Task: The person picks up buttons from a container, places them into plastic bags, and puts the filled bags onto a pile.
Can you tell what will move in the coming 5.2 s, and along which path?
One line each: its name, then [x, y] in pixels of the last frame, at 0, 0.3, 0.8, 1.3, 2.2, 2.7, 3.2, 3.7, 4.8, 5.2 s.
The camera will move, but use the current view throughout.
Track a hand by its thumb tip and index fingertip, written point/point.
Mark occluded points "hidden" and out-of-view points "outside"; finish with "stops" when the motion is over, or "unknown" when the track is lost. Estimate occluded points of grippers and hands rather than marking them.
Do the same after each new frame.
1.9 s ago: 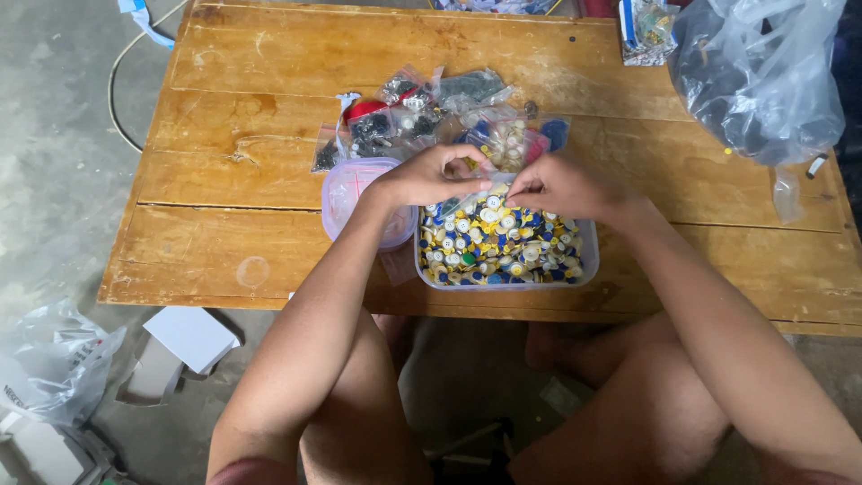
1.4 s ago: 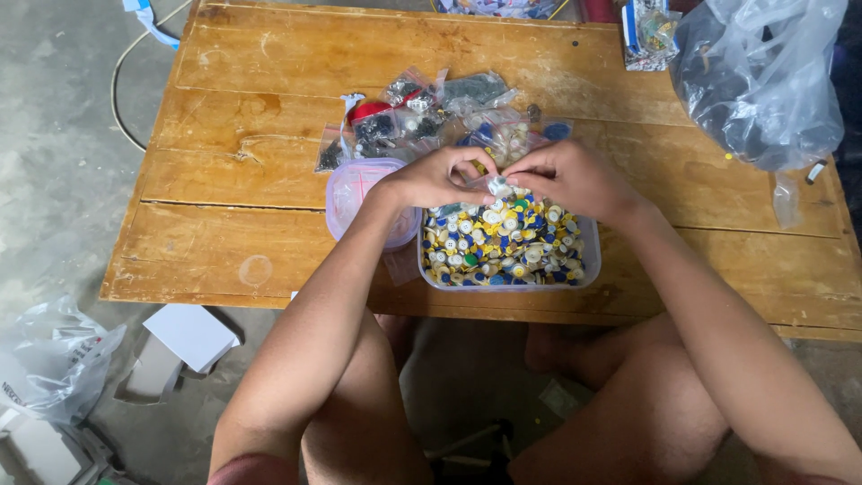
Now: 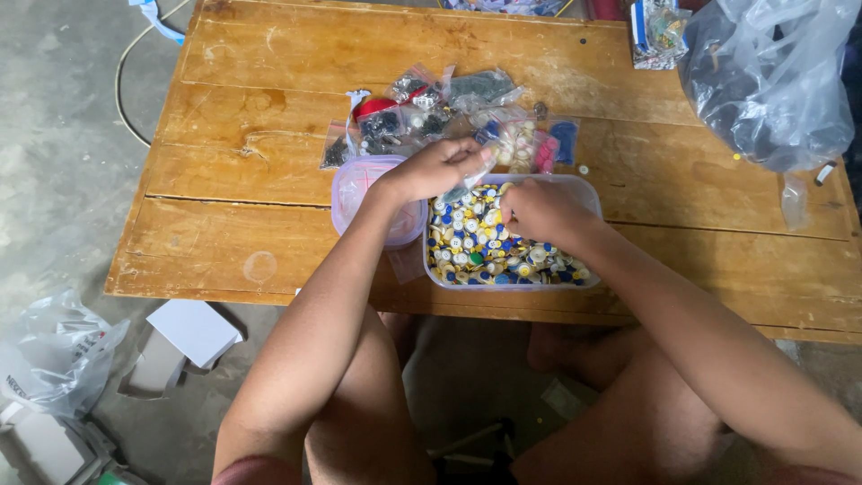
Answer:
small zip bag of grey-green buttons: [467, 175] [474, 149] [471, 144] [471, 147] [476, 148] [471, 149] [467, 175] [490, 189] [473, 180] [476, 177]
left hand: [487, 151]/[490, 154] [474, 131]/[483, 139] [486, 134]/[483, 138] [494, 139]/[486, 142] [491, 123]/[486, 148] [476, 117]/[483, 142] [489, 148]/[487, 161] [512, 189]/[512, 175] [496, 160]/[493, 168] [494, 153]/[494, 166]
right hand: [508, 228]/[506, 227] [490, 243]/[490, 237] [483, 244]/[481, 245] [502, 227]/[502, 231] [492, 230]/[511, 237] [571, 235]/[570, 213] [560, 235]/[556, 235] [534, 198]/[525, 184] [558, 253]/[562, 248] [530, 209]/[507, 209]

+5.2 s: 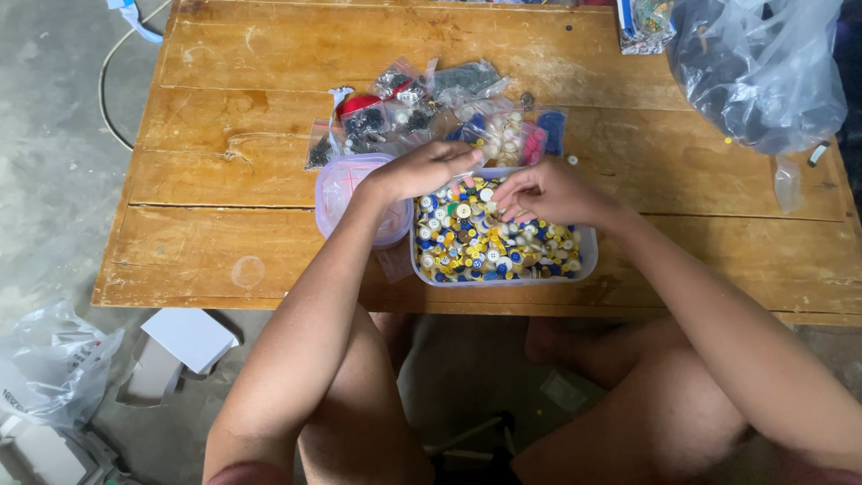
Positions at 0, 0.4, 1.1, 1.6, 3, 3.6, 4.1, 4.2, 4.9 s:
small zip bag of grey-green buttons: [462, 170] [463, 162] [457, 134] [452, 130] [499, 124] stops
left hand: [477, 144]/[479, 158] [469, 135]/[470, 157] [474, 128]/[473, 136] [462, 119]/[462, 130] [434, 162]/[422, 154] [400, 210]/[402, 161] [386, 201]/[386, 180] [387, 196]/[387, 181] [457, 115]/[458, 100]
right hand: [518, 200]/[496, 201] [552, 214]/[557, 218] [470, 216]/[452, 204] [493, 245]/[491, 227] [524, 117]/[521, 119] [547, 134]/[549, 145] [525, 120]/[530, 116] [521, 121]/[524, 114] [476, 133]/[467, 133]

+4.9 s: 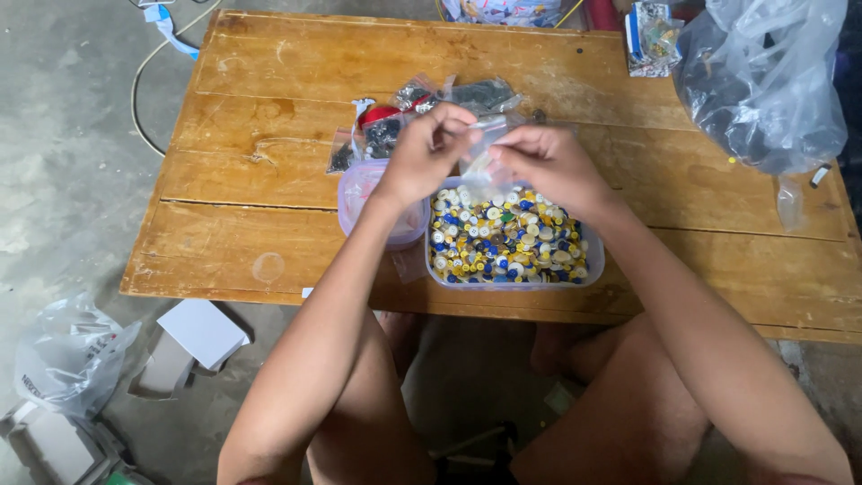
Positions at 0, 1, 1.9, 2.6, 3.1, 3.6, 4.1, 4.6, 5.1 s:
small clear zip bag with red stripe: [485, 155] [475, 187] [493, 182] [504, 162] [488, 176] [471, 158] [472, 165] [477, 177] [454, 132]
left hand: [477, 137]/[479, 123] [475, 166]/[475, 161] [494, 152]/[515, 140] [505, 162]/[512, 156] [507, 143]/[510, 184] [483, 135]/[483, 139] [497, 188]/[485, 154] [496, 201]/[494, 169] [481, 136]/[472, 125]
right hand: [495, 154]/[485, 153] [520, 201]/[516, 206] [517, 159]/[509, 153] [533, 145]/[517, 148] [509, 168]/[498, 161] [538, 164]/[531, 152] [516, 237]/[522, 230] [516, 225]/[513, 216] [499, 233]/[502, 237]

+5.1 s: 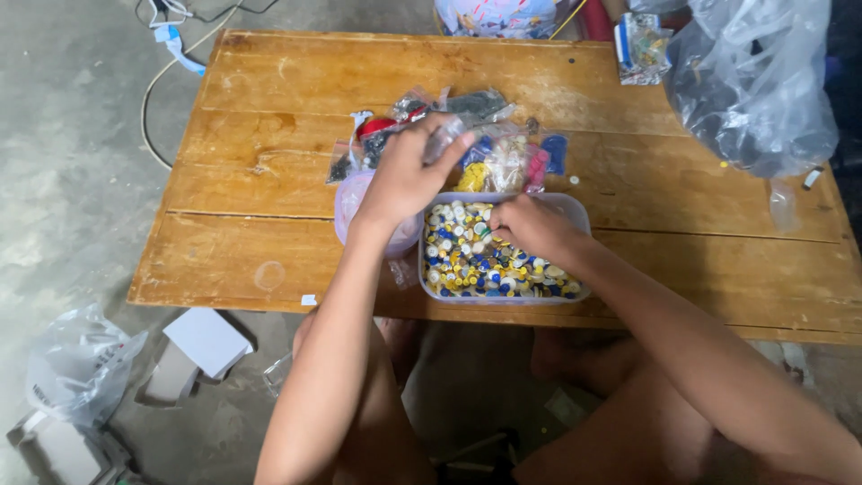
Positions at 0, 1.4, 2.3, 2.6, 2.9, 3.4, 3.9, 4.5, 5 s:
small clear zip bag with red stripe: [446, 139] [458, 208] [445, 213] [468, 221] [465, 225] [480, 226] [488, 222] [443, 196] [462, 205]
left hand: [471, 142]/[463, 132] [436, 169]/[480, 174] [443, 171]/[452, 173] [478, 192]/[459, 182] [484, 203]/[462, 187] [497, 240]/[487, 215] [506, 231]/[498, 201] [426, 169]/[456, 176] [448, 173]/[470, 182]
right hand: [494, 235]/[498, 240] [535, 220]/[535, 221] [493, 239]/[494, 225] [501, 236]/[509, 237] [511, 221]/[502, 215] [527, 208]/[517, 189] [516, 214]/[499, 186] [524, 224]/[520, 219] [520, 243]/[526, 236]

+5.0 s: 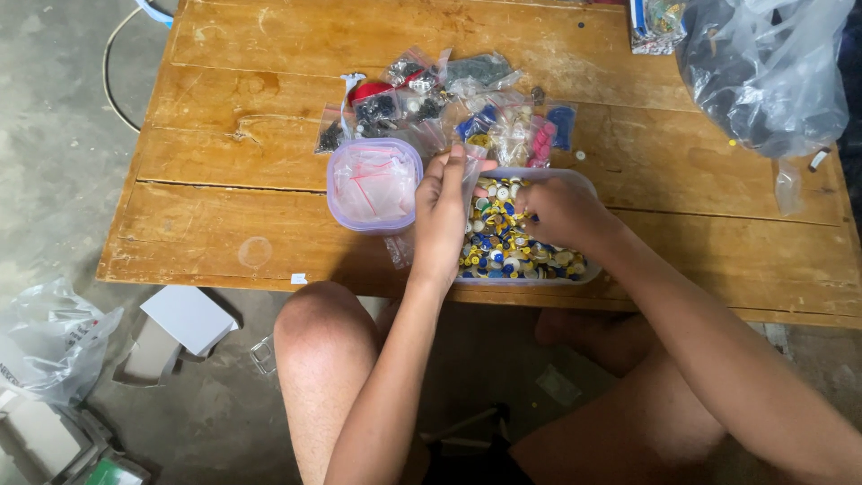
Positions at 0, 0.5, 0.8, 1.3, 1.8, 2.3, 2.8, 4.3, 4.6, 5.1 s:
small clear zip bag with red stripe: [470, 182] [474, 181] [474, 177] [498, 193] [499, 191] [500, 190] [494, 188] [480, 183] stops
left hand: [457, 147]/[479, 157] [464, 150]/[486, 161] [465, 151]/[483, 162] [530, 194]/[506, 168] [538, 190]/[517, 159] [536, 189]/[517, 158] [509, 165]/[484, 146] [467, 151]/[486, 157] [471, 150]/[488, 157] [475, 148]/[491, 157]
right hand: [523, 223]/[530, 215] [506, 221]/[510, 216] [505, 205]/[503, 206] [542, 157]/[533, 146] [539, 161]/[529, 146] [536, 166]/[524, 152] [556, 158]/[542, 149] [527, 211]/[532, 214] [516, 227]/[526, 220] [518, 220]/[519, 216]

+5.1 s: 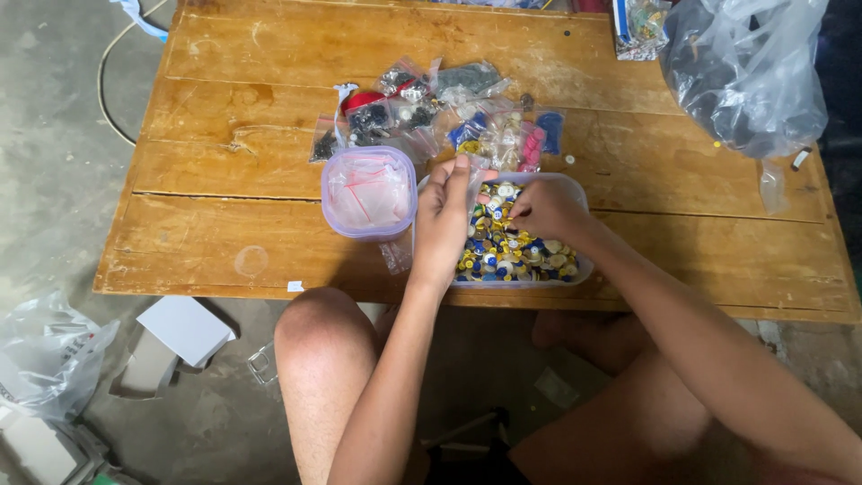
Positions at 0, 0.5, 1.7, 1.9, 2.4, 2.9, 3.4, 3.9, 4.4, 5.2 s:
small clear zip bag with red stripe: [474, 189] [477, 193] [495, 195] [505, 197] [481, 197] [481, 197] [461, 186] [471, 201] stops
pinch of yellow buttons: hidden [511, 184] [524, 169] [518, 171] hidden hidden hidden hidden hidden hidden
left hand: [463, 156]/[479, 164] [517, 194]/[501, 187] [514, 174]/[525, 176] [519, 172]/[524, 169] [452, 169]/[482, 194] [463, 161]/[464, 165] [498, 169]/[459, 162] [495, 195]/[486, 181] [509, 195]/[498, 188] [498, 196]/[500, 193]
right hand: [510, 225]/[510, 221] [520, 194]/[516, 176] [534, 174]/[529, 156] [527, 180]/[516, 163] [527, 203]/[521, 205] [521, 230]/[523, 227] [506, 226]/[506, 225] [516, 201]/[509, 186] [515, 198]/[505, 183] [515, 188]/[507, 178]

